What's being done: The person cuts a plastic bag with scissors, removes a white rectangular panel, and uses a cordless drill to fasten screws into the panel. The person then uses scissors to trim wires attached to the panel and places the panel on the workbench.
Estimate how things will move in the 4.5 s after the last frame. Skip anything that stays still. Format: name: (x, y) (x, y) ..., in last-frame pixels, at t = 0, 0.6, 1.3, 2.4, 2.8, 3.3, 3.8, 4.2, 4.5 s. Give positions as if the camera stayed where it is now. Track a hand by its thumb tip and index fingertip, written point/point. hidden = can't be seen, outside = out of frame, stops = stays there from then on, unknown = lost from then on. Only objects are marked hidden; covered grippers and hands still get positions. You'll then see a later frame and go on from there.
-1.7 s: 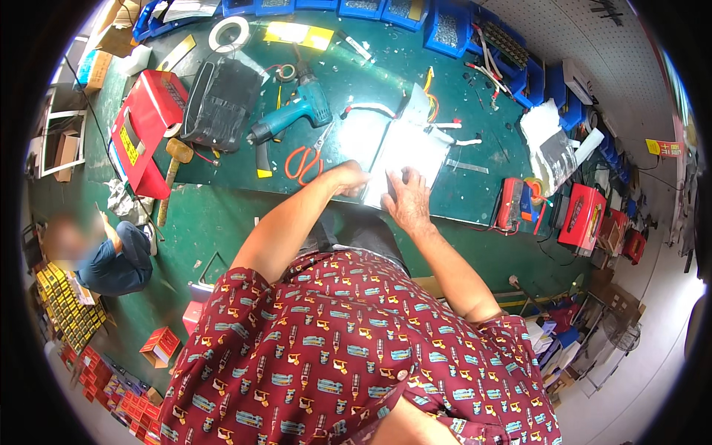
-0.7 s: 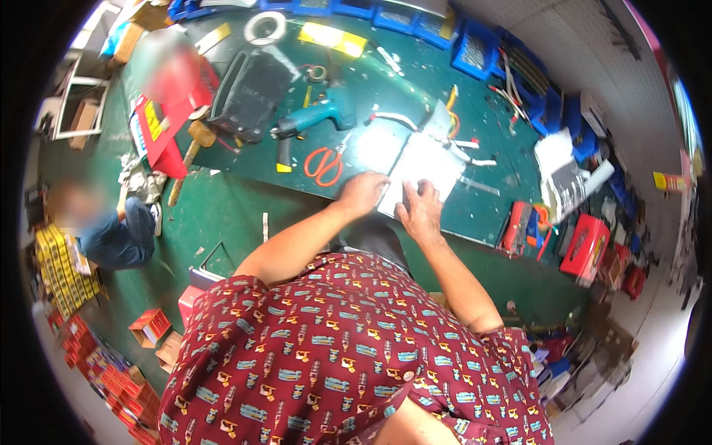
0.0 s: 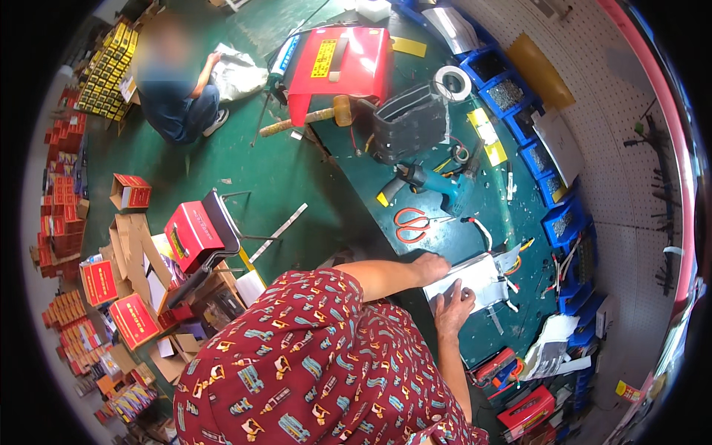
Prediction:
left hand: (437, 273)/(441, 269) (431, 259)/(433, 257) (424, 270)/(435, 270) (437, 282)/(437, 274) (439, 277)/(435, 275) (439, 281)/(437, 276) (442, 295)/(437, 277) (437, 291)/(429, 279) (440, 290)/(430, 281)
right hand: (441, 298)/(460, 281) (442, 298)/(457, 277) (442, 300)/(456, 277) (438, 292)/(460, 281) (440, 291)/(461, 281) (440, 288)/(462, 279) (437, 288)/(454, 279) (437, 286)/(452, 278) (434, 287)/(444, 283)

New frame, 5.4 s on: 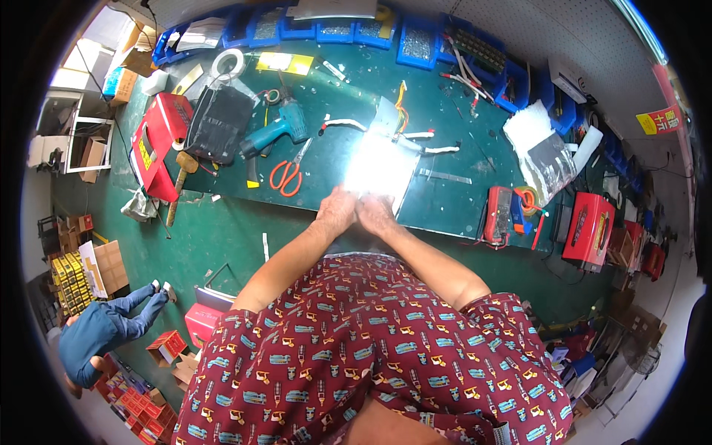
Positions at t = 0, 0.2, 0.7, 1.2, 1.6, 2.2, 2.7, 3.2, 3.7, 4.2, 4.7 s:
orange-handled scissors: (289, 172) (289, 172) (289, 172) (289, 172) (289, 172) (289, 172) (289, 172) (290, 169) (298, 178) (350, 252) (382, 247)
clear tape strip: hidden (364, 213) (419, 226) (418, 224) (414, 223) (400, 217) (397, 216) (400, 216) (414, 218) (402, 218) (401, 216)
left hand: (357, 215)/(364, 183) (359, 220)/(360, 186) (352, 218)/(356, 182) (353, 218)/(357, 178) (353, 217)/(358, 176) (365, 224)/(394, 199) (367, 221)/(395, 199) (296, 186)/(290, 168) (309, 192)/(300, 180) (355, 260)/(345, 249) (384, 255)/(369, 252)
right hand: (357, 203)/(361, 206) (370, 212)/(373, 217) (447, 238)/(442, 246) (448, 233)/(440, 236) (456, 216)/(442, 214) (393, 219)/(390, 211) (395, 223)/(393, 216) (399, 217)/(400, 213) (418, 221)/(415, 215) (407, 215)/(411, 221) (408, 213)/(413, 218)

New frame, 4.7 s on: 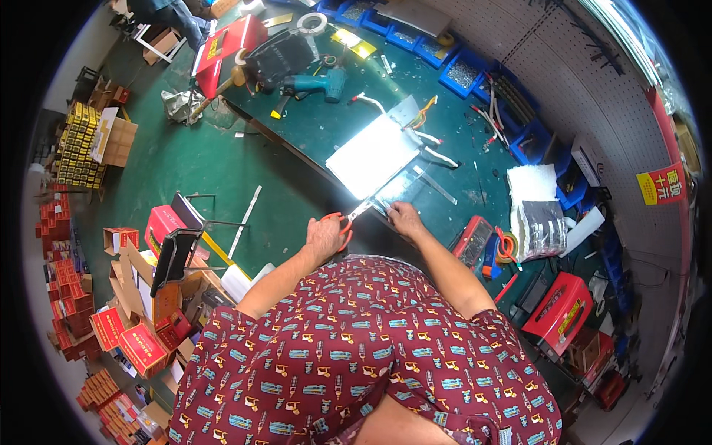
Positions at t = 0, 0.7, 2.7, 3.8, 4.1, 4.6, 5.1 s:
orange-handled scissors: (348, 220) (356, 212) (305, 141) stops
clear tape strip: (380, 208) (382, 206) (385, 215) (375, 197) (372, 190) (388, 209) hidden
left hand: (347, 233)/(336, 224) (359, 223)/(350, 209) (355, 191)/(375, 160) (373, 203)/(395, 196) (367, 208)/(392, 197) (350, 162)/(359, 143) (352, 161)/(356, 149)
right hand: (388, 209)/(390, 217) (386, 211)/(389, 215) (387, 210)/(386, 213) (373, 197)/(374, 202) (377, 191)/(374, 197) (403, 210)/(407, 218) (385, 196)/(404, 193)

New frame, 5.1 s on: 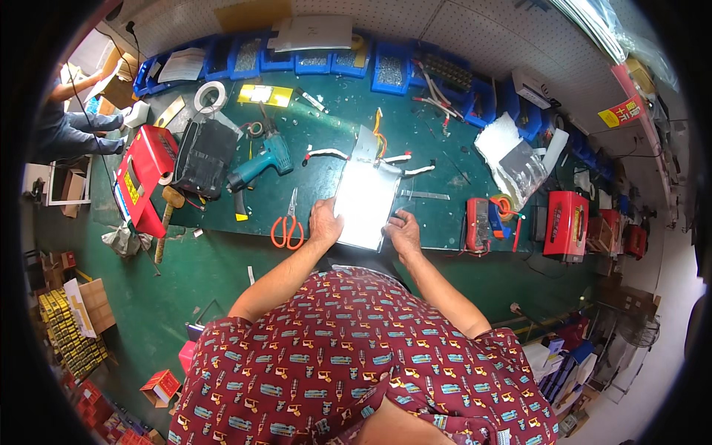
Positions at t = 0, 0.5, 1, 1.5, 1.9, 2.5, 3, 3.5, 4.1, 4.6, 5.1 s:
silver-white rectangular panel with wires: (365, 205) (365, 208) (364, 208) (363, 208) (363, 207) (370, 213) (395, 221) (415, 208) (416, 191) (414, 174) (425, 192)
left hand: (339, 213)/(333, 199) (333, 207)/(328, 203) (331, 209)/(328, 204) (334, 209)/(328, 206) (330, 210)/(326, 206) (348, 211)/(346, 213) (372, 238)/(378, 234) (362, 170)/(363, 153) (368, 148)/(363, 147) (343, 121)/(336, 104) (371, 182)/(368, 175)
right hand: (386, 227)/(397, 211) (374, 222)/(376, 211) (380, 212)/(378, 209) (379, 213)/(379, 203) (381, 218)/(385, 207) (393, 211)/(391, 212) (414, 206)/(413, 209) (426, 188)/(428, 190) (420, 170)/(423, 172) (422, 155)/(426, 159) (429, 172)/(431, 178)

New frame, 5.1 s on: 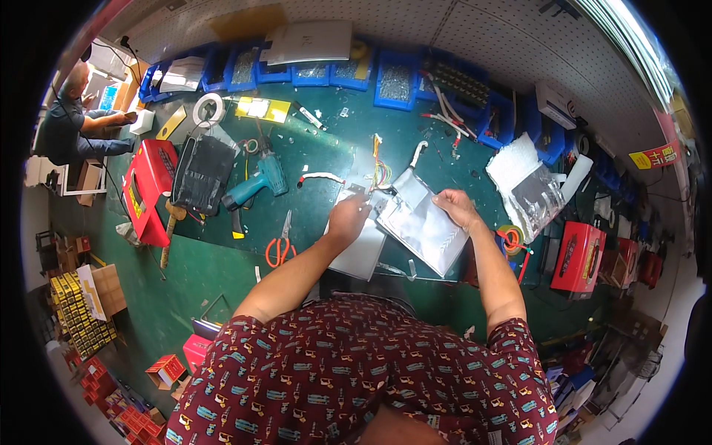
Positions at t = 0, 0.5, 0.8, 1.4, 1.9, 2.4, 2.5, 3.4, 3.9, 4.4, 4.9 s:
silver-white rectangular panel with wires: (424, 224) (414, 210) (419, 218) (428, 245) (426, 215) (433, 245) (436, 244) (434, 183) (445, 198) (441, 203) (426, 196)
left hand: (368, 207)/(366, 198) (368, 174)/(365, 172) (368, 187)/(363, 191) (398, 243)/(398, 241) (404, 213)/(401, 206) (401, 233)/(401, 228) (403, 236)/(401, 235) (385, 166)/(382, 160) (355, 215)/(338, 190) (349, 230)/(327, 213) (338, 235)/(321, 225)
right hand: (433, 199)/(435, 204) (425, 185)/(427, 191) (431, 194)/(433, 202) (443, 230)/(441, 227) (445, 207)/(447, 202) (452, 234)/(455, 232) (456, 233)/(459, 231) (455, 168)/(464, 160) (466, 188)/(473, 183) (459, 195)/(463, 192) (445, 188)/(449, 185)

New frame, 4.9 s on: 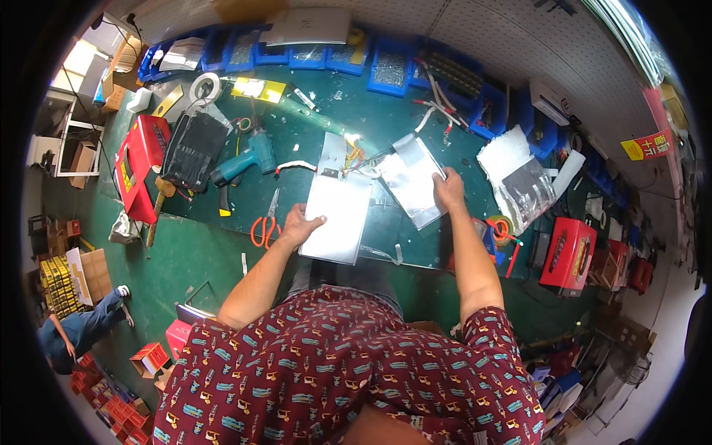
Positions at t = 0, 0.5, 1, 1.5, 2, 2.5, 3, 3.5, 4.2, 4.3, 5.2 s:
left hand: (324, 219)/(308, 209) (318, 220)/(304, 196) (341, 218)/(336, 190) (342, 214)/(342, 189) (344, 221)/(340, 185) (344, 210)/(346, 190) (341, 225)/(339, 189) stops
right hand: (434, 175)/(438, 172) (410, 170)/(410, 170) (345, 184)/(364, 188) (351, 184)/(367, 183) (349, 184)/(361, 185) (347, 183)/(359, 187) (350, 187)/(357, 188) (353, 190)/(361, 198) (352, 196)/(359, 196) (355, 196)/(362, 199) (380, 135)/(384, 138)

